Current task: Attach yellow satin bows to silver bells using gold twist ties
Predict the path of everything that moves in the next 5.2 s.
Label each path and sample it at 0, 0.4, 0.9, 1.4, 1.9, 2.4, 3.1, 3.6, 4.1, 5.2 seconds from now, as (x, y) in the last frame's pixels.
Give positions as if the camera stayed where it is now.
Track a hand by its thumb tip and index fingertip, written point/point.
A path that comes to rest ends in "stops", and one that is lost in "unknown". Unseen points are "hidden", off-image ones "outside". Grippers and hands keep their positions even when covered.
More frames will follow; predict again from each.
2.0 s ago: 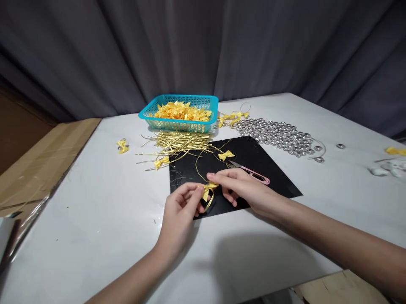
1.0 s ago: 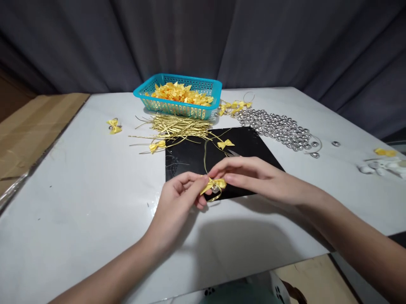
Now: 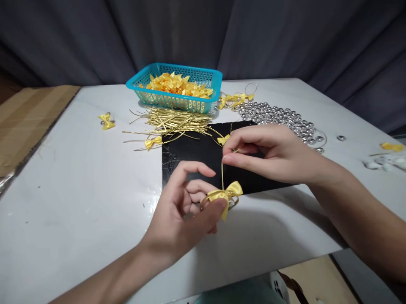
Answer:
yellow satin bow with silver bell: (226, 196) (230, 201) (233, 204) (223, 189) (221, 192) (213, 177) (211, 179) (215, 179) (212, 167) (222, 182)
thin gold cord: (223, 173) (228, 180) (229, 181) (231, 176) (230, 176) (219, 163) (231, 167) (237, 176) (241, 184) (230, 196)
left hand: (228, 194)/(212, 180) (233, 205)/(220, 188) (235, 210)/(230, 190) (225, 189)/(216, 189) (222, 189)/(219, 187) (213, 176)/(208, 178) (211, 177)/(206, 178) (214, 181)/(208, 180) (203, 171)/(194, 173) (218, 186)/(214, 183)
right hand: (223, 159)/(229, 163) (229, 165)/(236, 171) (226, 168)/(235, 172) (233, 163)/(248, 170) (233, 162)/(246, 166) (226, 152)/(224, 144) (233, 170)/(233, 171) (218, 159)/(210, 163) (211, 169)/(209, 165) (203, 169)/(216, 181)

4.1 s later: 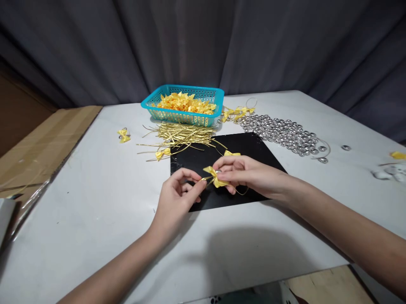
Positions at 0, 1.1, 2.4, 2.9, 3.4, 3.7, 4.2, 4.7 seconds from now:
yellow satin bow with silver bell: (215, 177) (224, 190) (208, 188) (209, 188) (215, 192) (212, 194) (215, 195) (210, 195)
thin gold cord: (241, 193) (231, 203) hidden hidden (241, 218) (221, 206) stops
left hand: (207, 180)/(199, 181) (220, 194)/(217, 191) (200, 186)/(207, 192) (200, 185)/(207, 189) (209, 189)/(213, 187) (207, 187)/(209, 187) (208, 190)/(206, 200) (208, 182)/(207, 192)
right hand: (214, 178)/(213, 174) (207, 178)/(219, 189) unknown

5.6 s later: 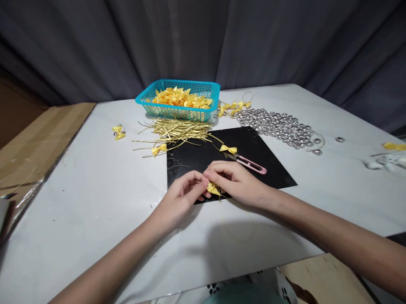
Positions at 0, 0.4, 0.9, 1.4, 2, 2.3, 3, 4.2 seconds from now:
yellow satin bow with silver bell: (213, 188) (213, 193) (206, 181) (202, 178) (205, 179) (218, 160) (215, 157) (217, 154)
thin gold cord: (222, 199) (222, 200) (217, 198) (216, 173) (219, 186) (229, 183) (239, 179) (234, 168)
left hand: (211, 180)/(211, 188) (215, 189)/(213, 188) (205, 179)/(205, 182) (201, 172)/(201, 176) (195, 170)/(196, 176) (207, 193)/(210, 201) (210, 154)/(210, 160) (221, 160)/(210, 158)
right hand: (204, 173)/(219, 185) (204, 175)/(217, 188) (200, 187)/(204, 176) (225, 170)/(225, 176) (211, 173)/(213, 177) (222, 155)/(224, 159) (242, 141)/(243, 151) (221, 150)/(223, 156)

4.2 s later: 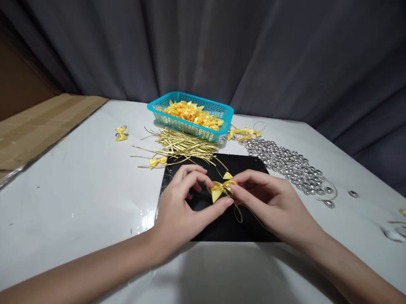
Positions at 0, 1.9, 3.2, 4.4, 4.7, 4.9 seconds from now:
yellow satin bow with silver bell: (221, 189) (241, 174) (225, 191) (219, 196) stops
thin gold cord: (239, 214) (217, 226) (213, 230) (210, 229) stops
yellow bow ornament with bell and gold loop: (245, 138) (245, 138) (245, 138) (253, 150) (283, 169) (299, 171)
left hand: (223, 198)/(211, 191) (213, 177)/(209, 178) (228, 190)/(221, 192) (218, 192)/(214, 198) stops
right hand: (226, 187)/(228, 193) (252, 171)/(247, 173) (224, 195)/(225, 195) (254, 151)/(242, 138) (288, 166)/(267, 155) (300, 168)/(276, 159)

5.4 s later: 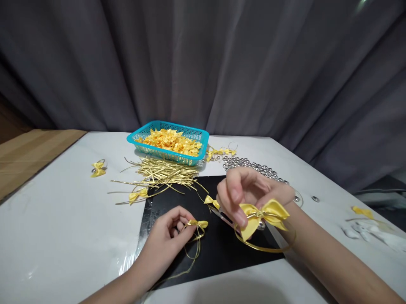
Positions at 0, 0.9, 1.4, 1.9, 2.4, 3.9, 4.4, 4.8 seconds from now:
yellow satin bow with silver bell: (198, 225) (198, 225) (199, 229) (193, 226) (198, 222) (182, 207) (186, 212) (188, 214)
thin gold cord: (191, 267) (191, 267) (185, 272) (181, 269) (181, 272) hidden hidden hidden
yellow bow ornament with bell and gold loop: (262, 218) (266, 225) (215, 167) (212, 172) stops
left hand: (199, 222)/(195, 228) (198, 223)/(194, 227) (196, 223)/(194, 226) (193, 223)/(186, 226) (197, 228)/(188, 231) (180, 212)/(185, 211) (181, 213)/(182, 211) (183, 217)/(183, 214)
right hand: (265, 213)/(242, 202) (270, 220)/(254, 220) (213, 166)/(215, 166) (199, 221)/(213, 232) (187, 236)/(194, 239) unknown

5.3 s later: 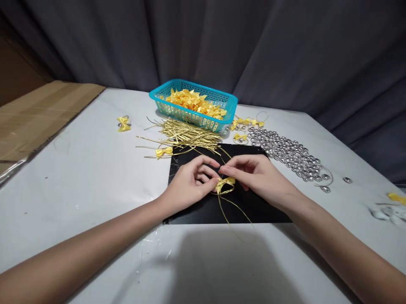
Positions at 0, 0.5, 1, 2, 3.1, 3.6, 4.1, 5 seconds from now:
yellow satin bow with silver bell: (225, 185) (225, 186) (227, 186) (229, 193) (226, 188) (228, 190) (216, 173) (217, 178)
thin gold cord: (237, 208) (240, 208) (241, 209) (243, 210) (242, 207) (244, 209) (228, 200) (237, 196)
left hand: (221, 180)/(220, 170) (222, 184)/(221, 172) (228, 183)/(222, 176) (227, 189)/(227, 190) (226, 184)/(224, 185) (228, 187)/(228, 187) (215, 168)/(215, 173) (217, 172)/(216, 178)
right hand: (217, 169)/(220, 176) (221, 166)/(226, 175) (223, 166)/(229, 175) (227, 171)/(234, 180) (223, 172)/(229, 181) (223, 170)/(229, 180) (223, 168)/(219, 177) (239, 163)/(238, 174)

